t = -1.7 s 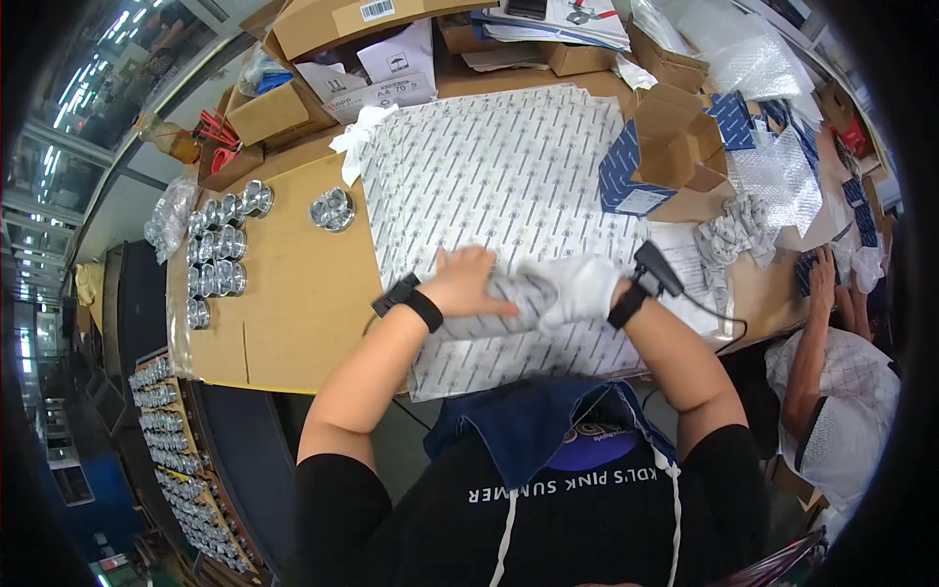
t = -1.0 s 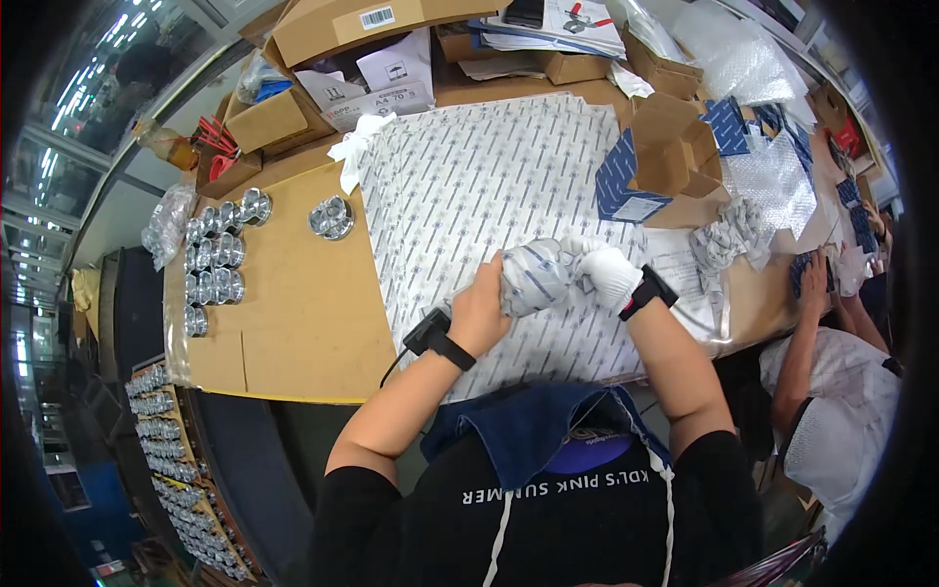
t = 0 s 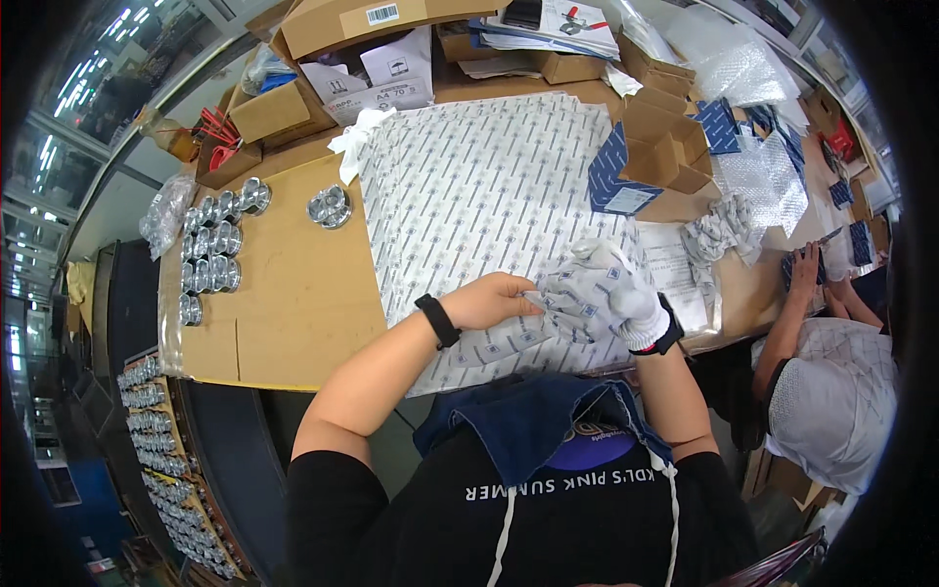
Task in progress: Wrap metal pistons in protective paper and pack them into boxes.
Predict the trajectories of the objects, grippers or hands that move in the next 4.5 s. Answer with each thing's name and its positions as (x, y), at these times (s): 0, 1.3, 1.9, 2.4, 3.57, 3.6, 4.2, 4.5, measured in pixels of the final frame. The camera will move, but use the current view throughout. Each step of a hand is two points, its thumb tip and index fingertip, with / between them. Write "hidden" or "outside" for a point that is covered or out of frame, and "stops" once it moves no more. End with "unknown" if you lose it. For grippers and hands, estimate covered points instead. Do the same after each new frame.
paper-wrapped piston: (580, 298) (548, 283) (653, 277) (682, 233) (695, 229) stops
left hand: (534, 310)/(542, 301) (533, 305)/(538, 264) (583, 320)/(565, 280) (534, 329)/(514, 298) (545, 349)/(518, 301) (545, 348)/(519, 301) (543, 346)/(517, 299) (530, 353)/(509, 307)
right hand: (611, 309)/(578, 256) (556, 307)/(561, 260) (650, 285)/(649, 259) (687, 237)/(701, 234) (704, 180)/(702, 170) (702, 196)/(702, 184) (663, 254)/(682, 205) (680, 227)/(701, 175)

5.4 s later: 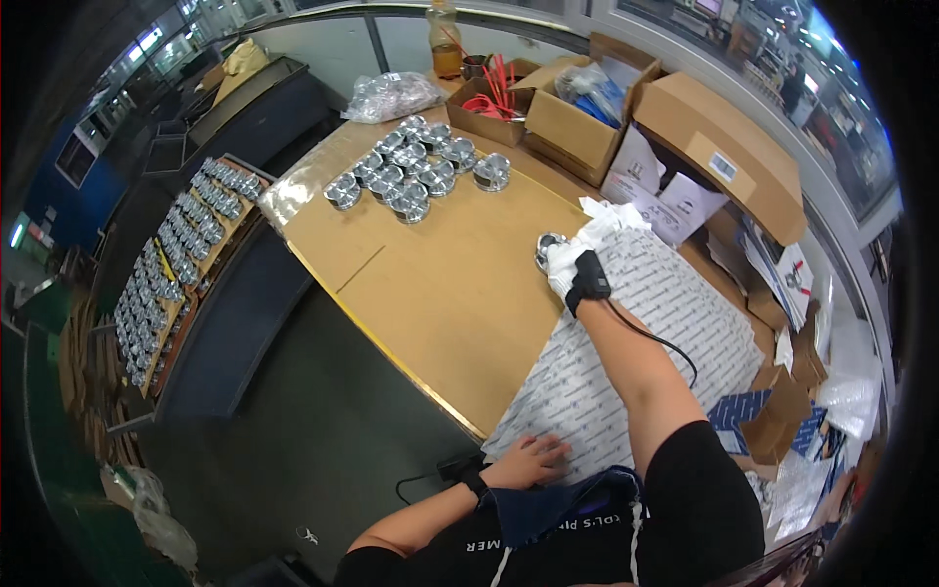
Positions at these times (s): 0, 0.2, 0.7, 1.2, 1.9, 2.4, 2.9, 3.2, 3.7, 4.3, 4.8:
metal piston: (552, 252) (564, 266) (637, 455) (601, 474) (615, 448) (622, 432) (635, 428) (628, 438) (631, 429) (651, 435) (668, 472)
printed wrapping paper sheet: (638, 345) (638, 345) (638, 345) (622, 393) (595, 411) (589, 425) (599, 417) (594, 429) (597, 419) (617, 424) (631, 460)
left hand: (540, 479)/(552, 473) (544, 471)/(550, 466) (536, 472)/(545, 469) (552, 487)/(555, 485) (615, 453)/(627, 413) (635, 408)/(622, 386) (604, 447)/(632, 407) (597, 453)/(635, 411) (586, 442)/(625, 384) (618, 432)/(646, 405) (641, 448)/(676, 436)
right hand: (552, 254)/(553, 257) (568, 273)/(572, 272) (639, 453)/(629, 442) (603, 474)/(595, 469) (615, 484)/(620, 466) (616, 456)/(645, 426) (627, 438)/(656, 409) (620, 452)/(650, 417) (639, 449)/(666, 412) (660, 454)/(664, 412) (687, 469)/(675, 446)

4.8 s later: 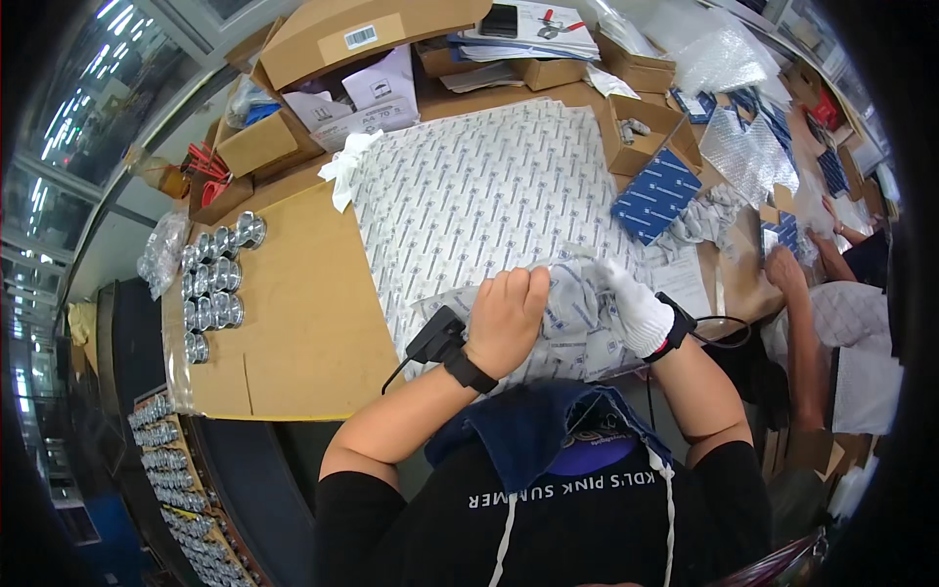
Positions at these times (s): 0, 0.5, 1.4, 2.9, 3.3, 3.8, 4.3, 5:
metal piston: (569, 301) (563, 310) (592, 275) (548, 289) (553, 304) (644, 277) (685, 223) (694, 214)
printed wrapping paper sheet: (569, 301) (563, 310) (586, 276) (548, 289) (553, 304) (644, 277) (685, 223) (694, 214)
left hand: (526, 304)/(539, 268) (538, 327)/(565, 306) (538, 314)/(547, 287) (553, 311)/(546, 269) (555, 318)/(554, 290) (569, 324)/(559, 296) (570, 321)/(556, 294) (539, 337)/(526, 320)
right hand: (591, 279)/(562, 270) (579, 255)/(542, 278) (616, 257)/(589, 236) (566, 303)/(562, 259) (568, 309)/(564, 279) (655, 272)/(648, 247) (695, 219)/(691, 202) (621, 133)/(624, 131)

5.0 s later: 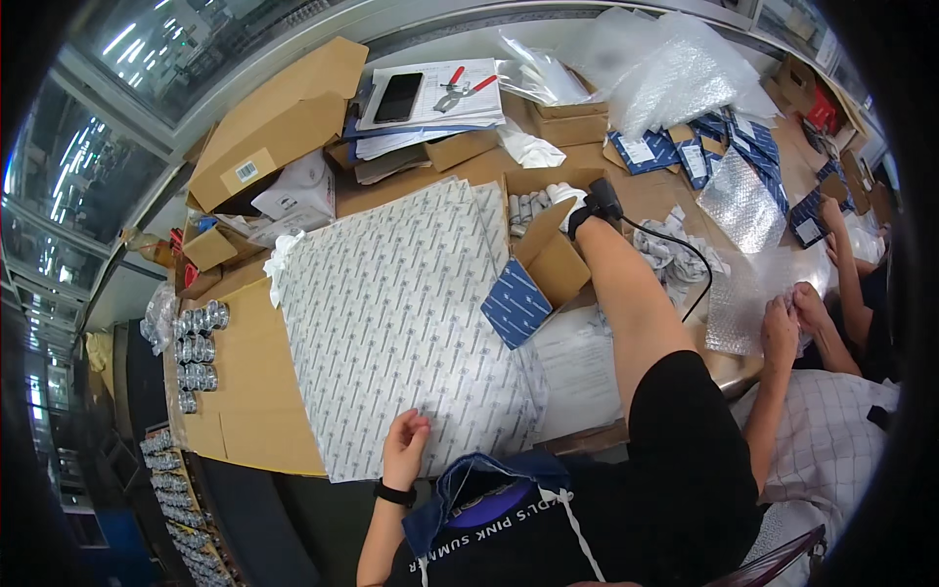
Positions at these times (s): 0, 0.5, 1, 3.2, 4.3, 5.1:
metal piston: hidden hidden hidden (273, 367) (430, 401) (413, 426)
metal piston: hidden hidden hidden (287, 400) (261, 380) (261, 380)
printed wrapping paper sheet: (403, 323) (403, 323) (403, 323) (403, 323) (403, 323) (391, 349)
left hand: (425, 429)/(417, 411) (426, 420)/(420, 403) (442, 434)/(436, 414) (295, 444)/(268, 427) (409, 467)/(412, 447) (386, 461)/(383, 457)
right hand: (538, 204)/(549, 197) (627, 267)/(635, 244) (612, 308)/(624, 252) (282, 390)/(286, 382) (438, 420)/(442, 386) (416, 433)/(419, 429)

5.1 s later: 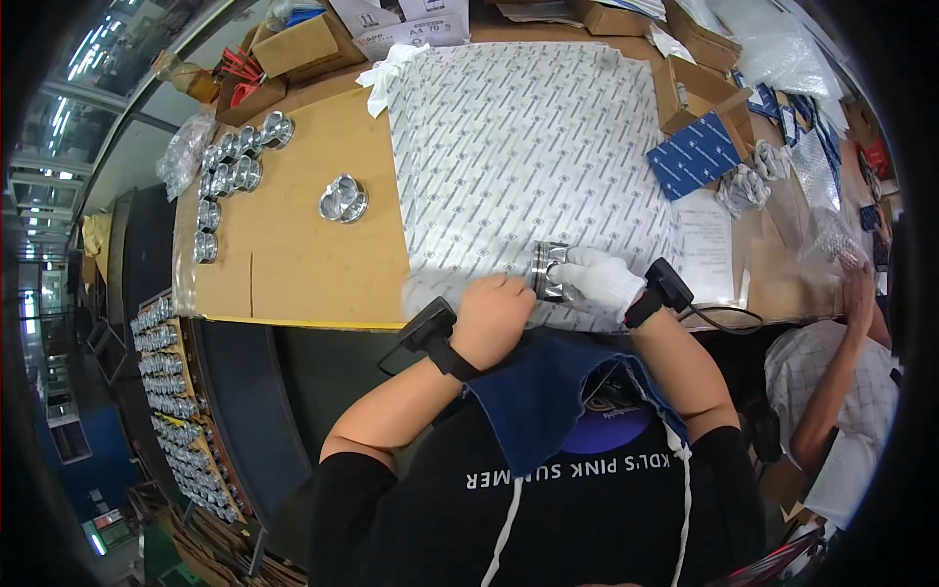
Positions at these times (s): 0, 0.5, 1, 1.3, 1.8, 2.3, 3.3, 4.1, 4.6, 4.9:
metal piston: (552, 271) (547, 243) (545, 212) (548, 228) (540, 242) (546, 213) (579, 211) (569, 261) (579, 230) (572, 217)
printed wrapping paper sheet: (528, 183) (528, 230) (539, 224) (541, 236) (532, 250) (544, 219) (576, 217) (567, 262) (576, 232) (570, 219)
left hand: (522, 309)/(522, 304) (546, 228)/(527, 205) (543, 212)/(523, 166) (539, 265)/(537, 203) (524, 257)/(515, 208) (524, 248)/(507, 196) (545, 225)/(545, 174) (552, 226)/(567, 221) (573, 266)/(559, 178) (566, 249)/(555, 187)
right hand: (559, 279)/(556, 277) (571, 255)/(575, 240) (551, 247)/(557, 187) (552, 255)/(552, 197) (562, 254)/(546, 210) (565, 219)/(562, 187) (585, 211)/(591, 165) (581, 296)/(557, 243) (590, 268)/(574, 201) (572, 244)/(571, 197)

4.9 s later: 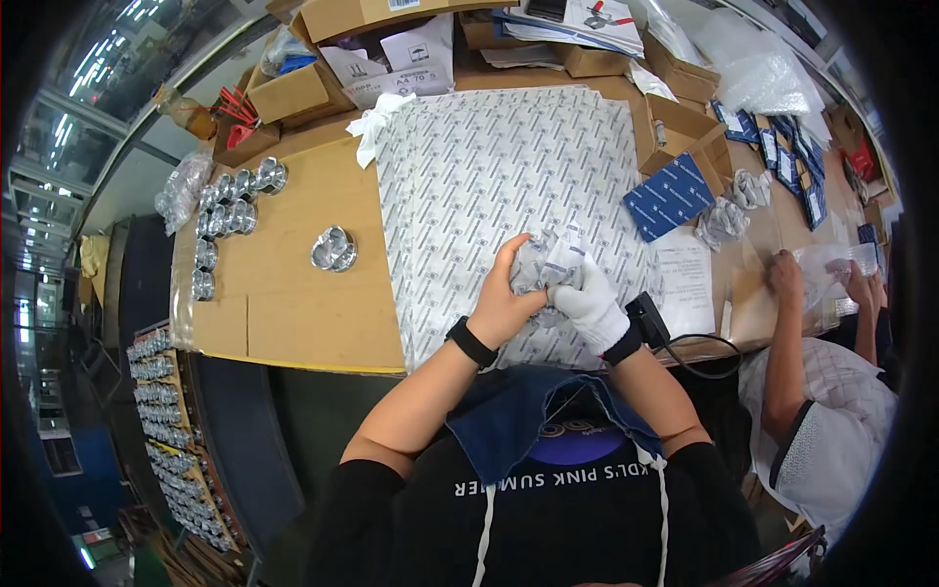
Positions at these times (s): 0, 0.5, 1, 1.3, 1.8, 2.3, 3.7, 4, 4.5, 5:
metal piston: (547, 266) (557, 287) (687, 273) (690, 252) (691, 248) (692, 244) (685, 260) (684, 263) (689, 256) (755, 214)
printed wrapping paper sheet: (547, 266) (557, 287) (687, 273) (690, 252) (691, 248) (692, 244) (685, 260) (684, 263) (689, 256) (755, 214)
open blue cardboard box: (675, 191) (675, 191) (675, 191) (675, 191) (655, 169) (600, 135) stops
left hand: (543, 296)/(532, 237) (549, 300)/(545, 275) (510, 317)/(502, 278) (494, 326)/(489, 287) (504, 317)/(499, 280) (491, 355)/(486, 309) (480, 347)/(474, 299) (480, 348)/(472, 299) unknown
right hand: (549, 291)/(548, 245) (556, 294)/(567, 263) (687, 276)/(705, 263) (688, 254)/(712, 236) (662, 209)/(665, 202) (688, 135)/(691, 125) (678, 254)/(690, 239) (678, 255)/(689, 233) (671, 266)/(691, 231) (727, 214)/(742, 184)

